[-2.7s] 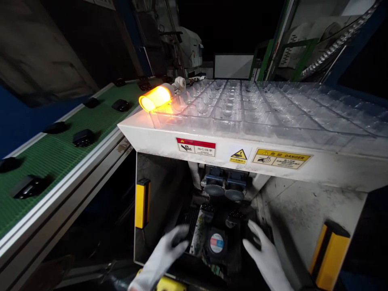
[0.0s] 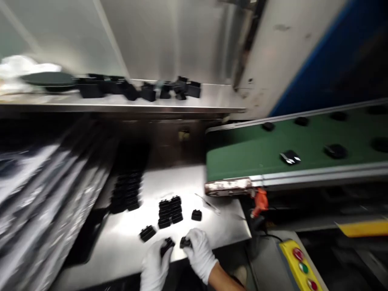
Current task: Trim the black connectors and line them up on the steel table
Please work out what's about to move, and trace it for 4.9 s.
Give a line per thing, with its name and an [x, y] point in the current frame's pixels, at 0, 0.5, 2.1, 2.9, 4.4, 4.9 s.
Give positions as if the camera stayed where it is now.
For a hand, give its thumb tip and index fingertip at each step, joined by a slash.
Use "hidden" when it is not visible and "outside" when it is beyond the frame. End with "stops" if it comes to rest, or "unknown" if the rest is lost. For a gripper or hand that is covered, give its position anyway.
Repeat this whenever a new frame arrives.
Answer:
black plastic connector: [167, 246] hidden hidden hidden outside outside
black plastic connector: [186, 242] outside hidden outside outside outside
right hand: [188, 250]/[186, 240] outside outside outside outside outside

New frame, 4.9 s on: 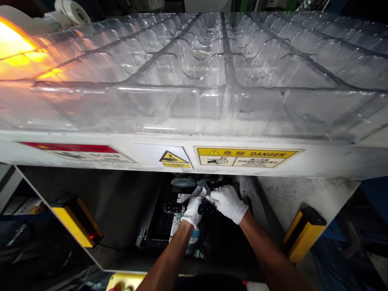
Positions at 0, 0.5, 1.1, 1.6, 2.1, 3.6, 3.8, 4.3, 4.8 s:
left hand: [207, 188]/[209, 185] [208, 188]/[210, 188] [206, 187]/[210, 188] [206, 187]/[209, 189] [206, 188]/[210, 186] [205, 189]/[209, 187] [204, 191]/[207, 192] [204, 191]/[206, 193] [203, 189]/[209, 188]
right hand: [208, 197]/[215, 203] [212, 188]/[218, 192] [213, 188]/[220, 192] [215, 187]/[222, 191] [213, 191]/[222, 195] [207, 187]/[210, 188] [206, 190]/[208, 192] [203, 191]/[204, 190] [214, 186]/[219, 176]

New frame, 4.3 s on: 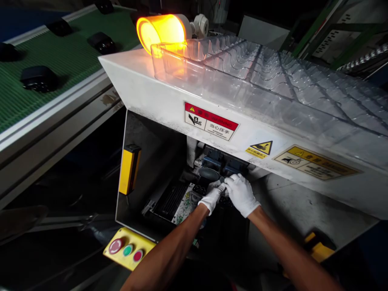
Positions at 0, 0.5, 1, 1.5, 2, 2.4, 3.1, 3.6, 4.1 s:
left hand: [230, 184]/[227, 187] [228, 182]/[230, 184] [229, 182]/[229, 184] [226, 185]/[224, 186] [225, 181]/[221, 185] [223, 181]/[222, 183] [224, 182]/[225, 189] [222, 184]/[226, 190] [176, 262]/[175, 276]
right hand: [227, 184]/[227, 184] [236, 183]/[242, 178] [236, 185]/[236, 186] [234, 188]/[235, 191] [231, 188]/[231, 195] [223, 184]/[219, 189] [244, 188]/[240, 190] [247, 196]/[241, 196] [184, 267]/[178, 268]

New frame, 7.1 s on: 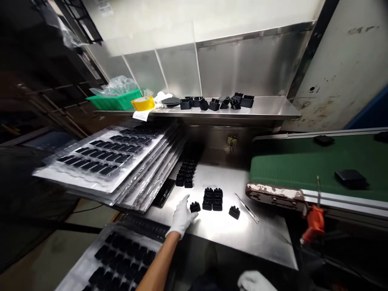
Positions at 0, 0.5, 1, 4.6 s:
black plastic connector: [195, 207] [195, 222] [213, 217] [208, 227]
orange air blow gun: [315, 223] [315, 223] [315, 223] [279, 283]
left hand: [194, 213]/[190, 197] [199, 227]/[199, 218] [208, 231]/[213, 203] [214, 232]/[215, 227]
right hand: [234, 268]/[235, 271] [198, 231]/[203, 229] [214, 233]/[215, 235] outside

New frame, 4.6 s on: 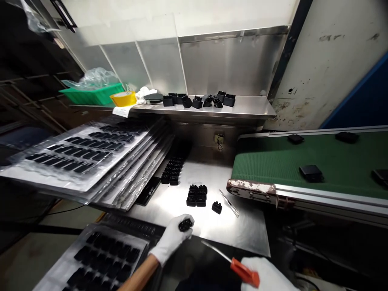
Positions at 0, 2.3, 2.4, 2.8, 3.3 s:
black plastic connector: [186, 225] [39, 288] [39, 284] [33, 281] [50, 254]
left hand: [191, 228]/[193, 224] outside/[49, 268] outside/[52, 259] [31, 287]/[38, 269] [12, 266]/[53, 244]

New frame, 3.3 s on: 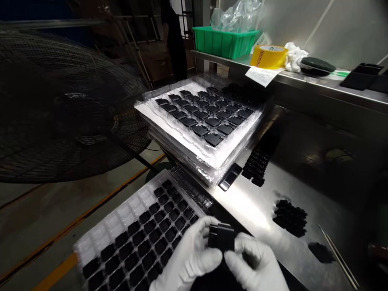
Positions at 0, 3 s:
black plastic connector: [321, 252] [329, 249]
left hand: [222, 257]/[222, 225] [365, 270]/[367, 267]
right hand: [225, 257]/[238, 274] outside

